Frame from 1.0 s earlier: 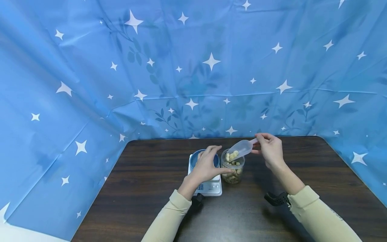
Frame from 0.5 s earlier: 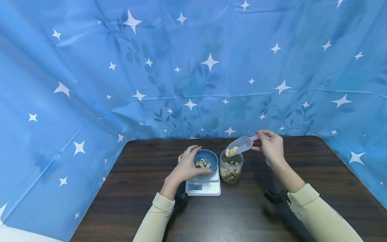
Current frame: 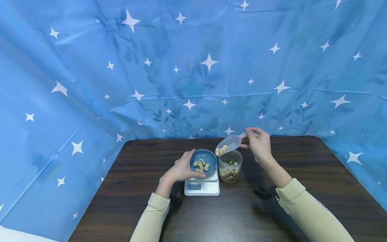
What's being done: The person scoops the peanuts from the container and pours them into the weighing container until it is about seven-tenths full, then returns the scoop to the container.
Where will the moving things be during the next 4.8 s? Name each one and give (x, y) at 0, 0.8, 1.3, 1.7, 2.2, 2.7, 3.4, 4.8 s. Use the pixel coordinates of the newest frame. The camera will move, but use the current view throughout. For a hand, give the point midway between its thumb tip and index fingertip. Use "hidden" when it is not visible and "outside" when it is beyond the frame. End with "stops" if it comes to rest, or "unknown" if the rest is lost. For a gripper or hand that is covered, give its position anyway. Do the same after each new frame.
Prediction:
translucent plastic scoop: (230, 143) (218, 144) (222, 144) (229, 142) (234, 147) (234, 151) (233, 154) (230, 159)
left hand: (203, 162) (203, 162) (203, 162) (206, 156) (223, 158) (231, 160) stops
right hand: (249, 129) (232, 126) (237, 126) (246, 123) (246, 127) (239, 132) (233, 137) (234, 146)

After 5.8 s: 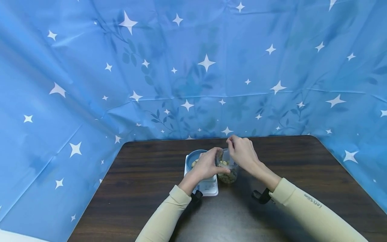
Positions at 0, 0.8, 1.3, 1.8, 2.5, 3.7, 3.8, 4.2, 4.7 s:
translucent plastic scoop: (227, 158) (226, 157) (228, 157) (227, 157) (231, 153) (234, 150) stops
large scoopful of peanuts: hidden (223, 159) (225, 159) (224, 159) (227, 156) (229, 153) (229, 153) (228, 155) (229, 152)
right hand: (231, 142) (234, 141) (238, 141) (235, 141) (246, 134) (253, 133) stops

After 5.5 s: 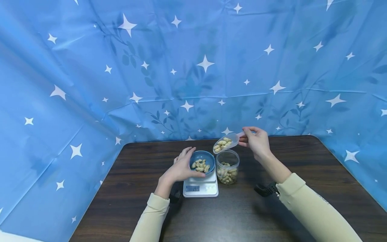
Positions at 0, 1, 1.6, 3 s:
translucent plastic scoop: (227, 143) (213, 144) (220, 142) (228, 156)
large scoopful of peanuts: (222, 145) (204, 156) (202, 164) (202, 164)
right hand: (247, 128) (227, 128) (234, 125) (242, 141)

